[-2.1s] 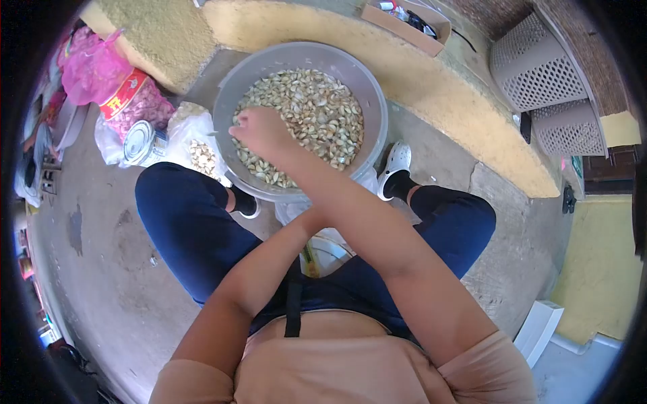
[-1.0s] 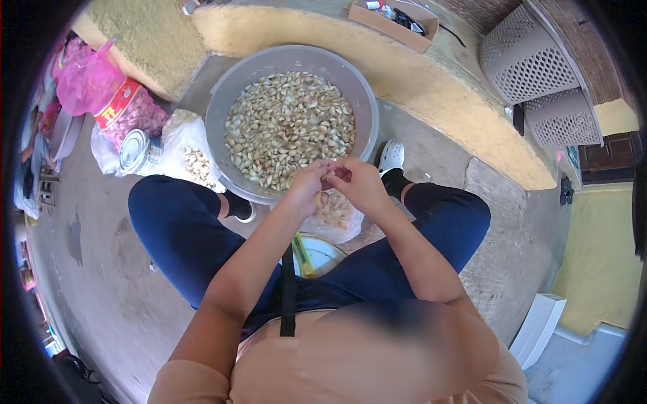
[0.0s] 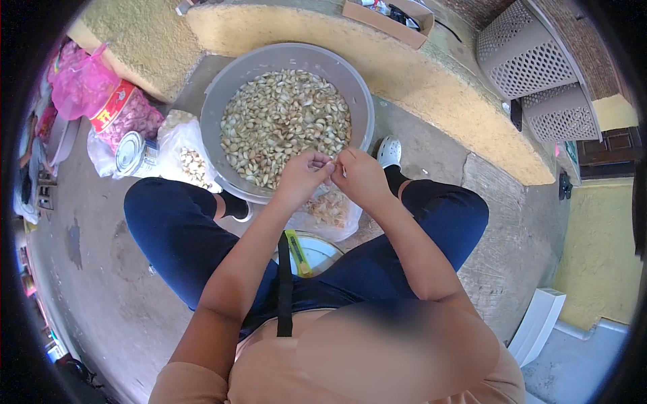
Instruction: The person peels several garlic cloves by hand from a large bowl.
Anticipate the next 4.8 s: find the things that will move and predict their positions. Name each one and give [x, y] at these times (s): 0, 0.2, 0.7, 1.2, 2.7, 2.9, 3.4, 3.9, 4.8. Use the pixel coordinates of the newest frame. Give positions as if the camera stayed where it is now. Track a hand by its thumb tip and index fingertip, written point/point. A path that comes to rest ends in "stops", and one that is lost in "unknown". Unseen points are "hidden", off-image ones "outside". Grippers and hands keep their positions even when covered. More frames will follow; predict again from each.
left hand: [332, 165]/[329, 164] [332, 170]/[330, 170] [328, 165]/[326, 167] [331, 164]/[334, 166] [332, 159]/[330, 156] [323, 152]/[326, 150] [328, 155]/[331, 147] [333, 160]/[331, 153] [328, 158]/[330, 153]
right hand: [337, 169]/[343, 166] [337, 170]/[342, 166] [338, 174]/[341, 170] [341, 165]/[344, 176] [337, 156]/[339, 157] [337, 158]/[340, 158] [340, 156]/[332, 157] [339, 161]/[342, 157] [345, 187]/[351, 185]

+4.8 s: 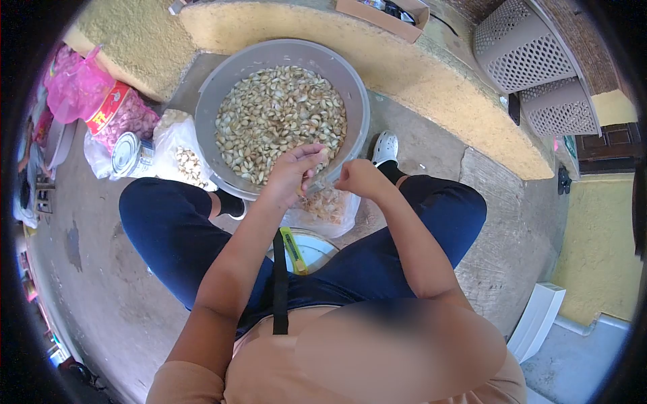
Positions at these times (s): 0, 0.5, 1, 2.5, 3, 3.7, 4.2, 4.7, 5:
left hand: [320, 154]/[322, 149] [323, 159]/[323, 152] [316, 154]/[317, 149] [318, 161]/[318, 155] [317, 161]/[317, 154] [317, 169]/[310, 166] [318, 161]/[317, 160] [315, 162]/[313, 162] [317, 156]/[318, 150]
right hand: [339, 184]/[345, 181] [327, 167]/[330, 168] [346, 183]/[351, 179] [328, 168]/[331, 164] [326, 166]/[327, 162] [325, 175]/[324, 170] [327, 172]/[329, 164] [331, 158]/[325, 157] [334, 153]/[326, 154]

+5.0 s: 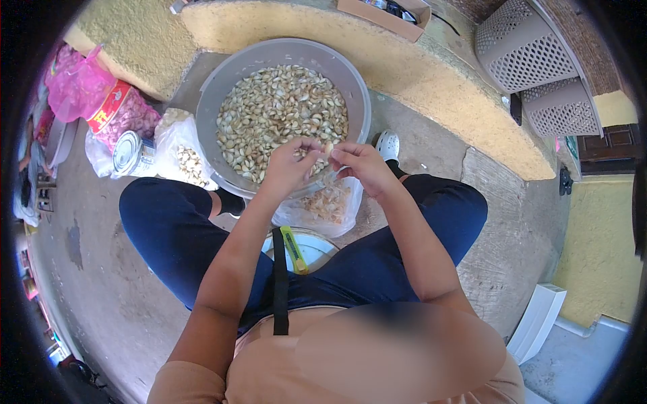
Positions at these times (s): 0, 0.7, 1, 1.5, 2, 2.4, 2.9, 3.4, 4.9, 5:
garlic clove: [328, 149] [320, 155] [317, 157] [316, 156] [319, 150] [320, 152] [318, 152] [327, 145] [317, 157] [316, 157]
left hand: [318, 155]/[319, 149] [315, 155]/[313, 151] [312, 157]/[310, 153] [311, 156]/[308, 156] [315, 152]/[314, 150] [311, 155]/[310, 152] [311, 155]/[311, 157] [315, 158]/[316, 161] [311, 154]/[309, 154] [311, 155]/[310, 155]
right hand: [334, 152]/[327, 154] [319, 164]/[321, 157] [319, 166]/[321, 158] [319, 165]/[320, 157] [323, 158]/[324, 150] [323, 160]/[324, 150] [321, 157]/[320, 150] [332, 146]/[327, 144] [321, 160]/[319, 155] [317, 162]/[316, 156]

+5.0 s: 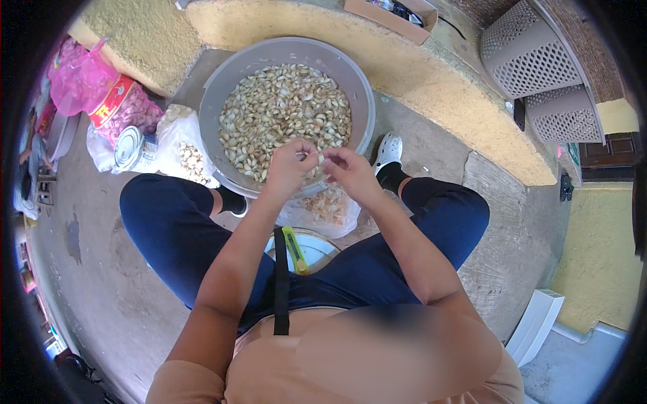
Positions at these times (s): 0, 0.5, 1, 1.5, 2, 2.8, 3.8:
garlic clove: [320, 159] [331, 148] [336, 145] [334, 148] [333, 154] [394, 114] [342, 142]
left hand: [316, 156]/[315, 156] [321, 154]/[320, 157] [326, 160]/[322, 158] [330, 161]/[327, 156] [329, 164]/[328, 163] [323, 192]/[326, 180] [337, 207]/[335, 201]
right hand: [322, 163]/[320, 157] [334, 150]/[329, 148] [340, 146]/[333, 145] [339, 150]/[334, 149] [337, 151]/[331, 154] [397, 115]/[393, 111] [343, 146]/[346, 144]

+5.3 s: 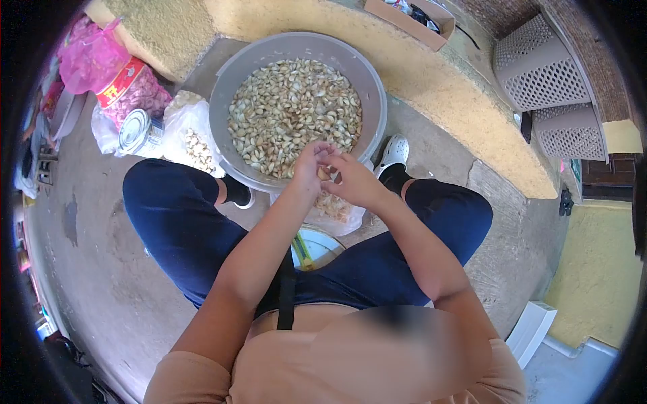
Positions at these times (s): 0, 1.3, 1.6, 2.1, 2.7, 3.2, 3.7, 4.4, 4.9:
garlic clove: [323, 172] [343, 177] [342, 175] [337, 167] [327, 169] [324, 163] [331, 169] [335, 164] [319, 159]
left hand: [318, 141]/[328, 144] [343, 181]/[343, 170] [341, 180]/[341, 170] [333, 171]/[335, 163] [319, 162]/[324, 162] [315, 155]/[319, 151] [325, 160]/[329, 158] [327, 160]/[333, 156] [332, 174]/[334, 162]
right hand: [326, 181]/[323, 168] [351, 179]/[355, 173] [349, 178]/[355, 173] [343, 174]/[346, 170] [340, 175]/[340, 168] [344, 164]/[345, 164] [336, 178]/[335, 185] [341, 172]/[342, 177] [344, 169]/[344, 169]

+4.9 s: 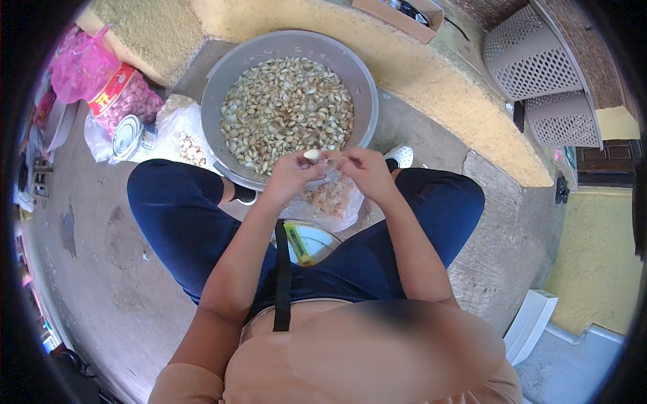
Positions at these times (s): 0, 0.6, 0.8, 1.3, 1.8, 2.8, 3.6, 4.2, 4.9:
handful of garlic cloves: hidden hidden hidden hidden hidden [331, 152] [301, 113] [279, 151] [283, 158]
left hand: [326, 169]/[327, 157] [264, 133]/[271, 127] [245, 124]/[252, 118] [257, 126]/[259, 123] [302, 146]/[303, 145] [336, 158]/[334, 154] [298, 102]/[304, 98] [280, 117]/[282, 128] [301, 127]/[307, 137]
right hand: [338, 164]/[338, 164] [347, 181]/[349, 176] [341, 181]/[342, 176] [337, 164]/[334, 163] [353, 184]/[340, 180] [349, 141]/[344, 137] [306, 117]/[310, 102] [308, 133]/[307, 116] [314, 133]/[310, 122]

